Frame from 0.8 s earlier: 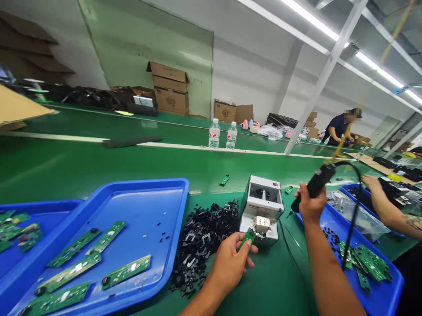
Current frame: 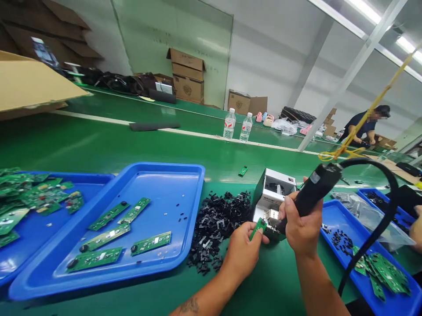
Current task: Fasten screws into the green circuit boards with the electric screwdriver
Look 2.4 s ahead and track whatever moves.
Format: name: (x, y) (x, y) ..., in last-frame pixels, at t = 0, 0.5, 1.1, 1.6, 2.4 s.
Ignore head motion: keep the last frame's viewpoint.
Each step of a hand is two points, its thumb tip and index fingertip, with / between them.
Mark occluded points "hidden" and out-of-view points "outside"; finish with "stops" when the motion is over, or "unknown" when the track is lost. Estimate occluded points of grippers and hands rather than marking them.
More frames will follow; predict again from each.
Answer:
black electric screwdriver: (310, 195) (333, 207) (319, 223) (329, 217) (321, 203)
right hand: (287, 199)/(298, 191) (300, 200)/(331, 185) (284, 213)/(310, 198) (293, 207)/(329, 192) (288, 196)/(323, 181)

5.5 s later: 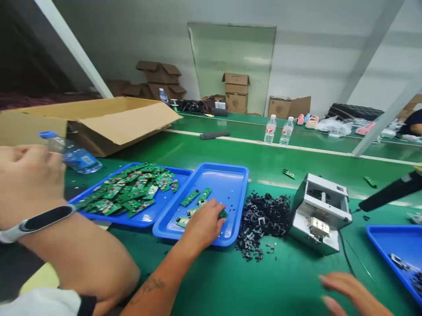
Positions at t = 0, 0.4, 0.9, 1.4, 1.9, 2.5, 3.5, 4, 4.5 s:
black electric screwdriver: (390, 193) (390, 193) (390, 193) (390, 193) (390, 193) (390, 193) (390, 193) (390, 193) (413, 184)
green circuit board: (221, 214) (268, 201) (274, 220) (273, 225) (290, 244) (290, 244) (292, 246) (292, 228) (292, 226)
small black plastic clip: hidden (269, 246) (281, 239) (294, 232) (299, 240) hidden hidden hidden hidden
left hand: (223, 218)/(226, 211) (270, 199)/(263, 198) (281, 219)/(280, 214) (284, 222)/(281, 221) (291, 249)/(295, 231) (290, 250)/(296, 231) (292, 250)/(300, 242) (301, 232)/(296, 237) (301, 230)/(298, 237)
right hand: (279, 259)/(279, 246) (269, 247)/(270, 245) (282, 242)/(280, 239) (295, 238)/(296, 230) (301, 241)/(298, 233) (301, 241)/(298, 235) (302, 245)/(297, 239) (362, 200)/(403, 206) (379, 193)/outside

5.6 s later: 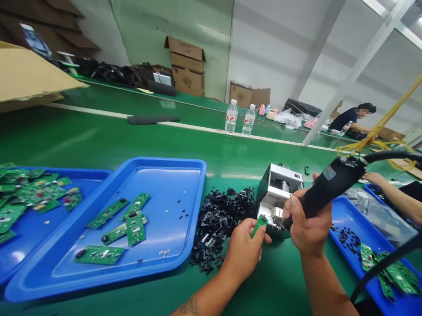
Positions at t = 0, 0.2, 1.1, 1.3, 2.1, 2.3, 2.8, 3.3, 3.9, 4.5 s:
black electric screwdriver: (323, 190) (348, 207) (324, 200) (355, 210) (355, 203) (394, 212) (354, 208) (357, 204) (337, 197) (336, 194)
green circuit board: (259, 226) (259, 224) (258, 224) (258, 225) (267, 235) (261, 232) (278, 178) (261, 229) stops
left hand: (268, 223)/(264, 231) (267, 223)/(265, 231) (268, 221)/(266, 233) (268, 223)/(267, 233) (283, 246)/(273, 236) (274, 237)/(268, 234) (281, 177)/(280, 183) (268, 230)/(268, 245) (270, 227)/(271, 237) (271, 226)/(270, 236)
right hand: (293, 198)/(315, 180) (302, 201)/(348, 183) (276, 205)/(308, 181) (297, 204)/(342, 185) (311, 204)/(344, 182) (331, 206)/(373, 188) (300, 204)/(332, 187) (310, 202)/(351, 183) (295, 196)/(335, 177) (295, 195)/(333, 177)

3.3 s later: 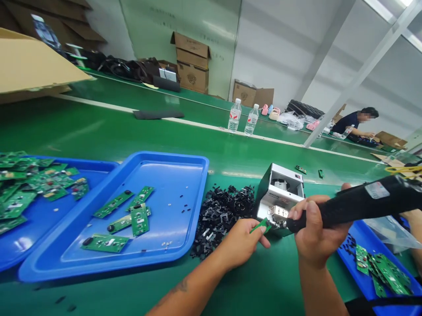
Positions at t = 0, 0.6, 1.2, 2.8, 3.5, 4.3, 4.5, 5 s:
black electric screwdriver: (353, 205) (335, 196) (336, 194) (347, 181) stops
green circuit board: (261, 226) (262, 225) (262, 225) (224, 162) stops
green circuit board: (140, 220) (140, 220) (140, 220) hidden hidden (161, 205) (202, 222) (259, 248)
small black plastic clip: hidden hidden hidden hidden (224, 251) (243, 255) (248, 242) (266, 237)
left hand: (267, 228)/(266, 243) (269, 225)/(270, 235) (270, 224)/(269, 234) (224, 168)/(218, 153) (146, 217)/(138, 209) (167, 206)/(166, 198) (211, 219)/(211, 213) (259, 252)/(263, 227)
right hand: (309, 202)/(349, 185) (294, 196)/(334, 179) (295, 194)/(331, 178) (291, 245)/(336, 231) (224, 253)/(227, 257) (247, 260)/(244, 250) (252, 248)/(250, 238) (268, 241)/(262, 232)

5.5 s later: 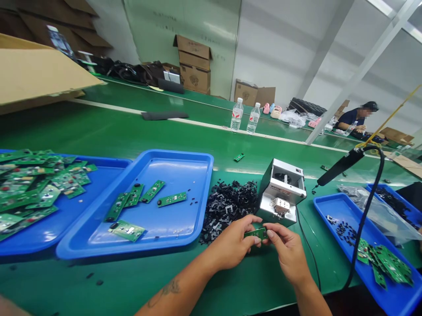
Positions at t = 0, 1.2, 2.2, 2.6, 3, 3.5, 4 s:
black electric screwdriver: (340, 167) (353, 172) (333, 179) (328, 179) (320, 184) (319, 187) (323, 189)
green circuit board: (256, 233) (262, 215) stops
left hand: (259, 240)/(265, 226) (270, 214)/(268, 222) stops
right hand: (268, 230)/(262, 226) (327, 180)/(348, 169) (302, 189)/(335, 174) (294, 188)/(322, 173) (278, 195)/(305, 178) (277, 193)/(296, 178) (291, 191)/(317, 178)

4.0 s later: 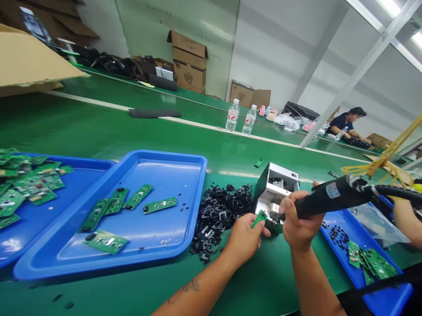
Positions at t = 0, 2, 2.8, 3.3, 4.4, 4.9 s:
black electric screwdriver: (323, 198) (326, 226) (339, 181) stops
green circuit board: (258, 219) (234, 175) (223, 161) stops
green circuit board: (160, 205) (160, 205) (166, 206) (206, 206) (253, 239) (255, 244)
small black plastic clip: hidden hidden (218, 255) (233, 249) (268, 226) hidden
left hand: (266, 221)/(265, 227) (237, 184)/(235, 175) (170, 214)/(168, 206) (210, 198)/(213, 196) (255, 242)/(256, 233) (255, 246)/(262, 234)
right hand: (288, 199)/(314, 185) (293, 229)/(330, 209) (218, 258)/(221, 253) (233, 254)/(235, 246) (270, 231)/(268, 224) (265, 240)/(260, 232)

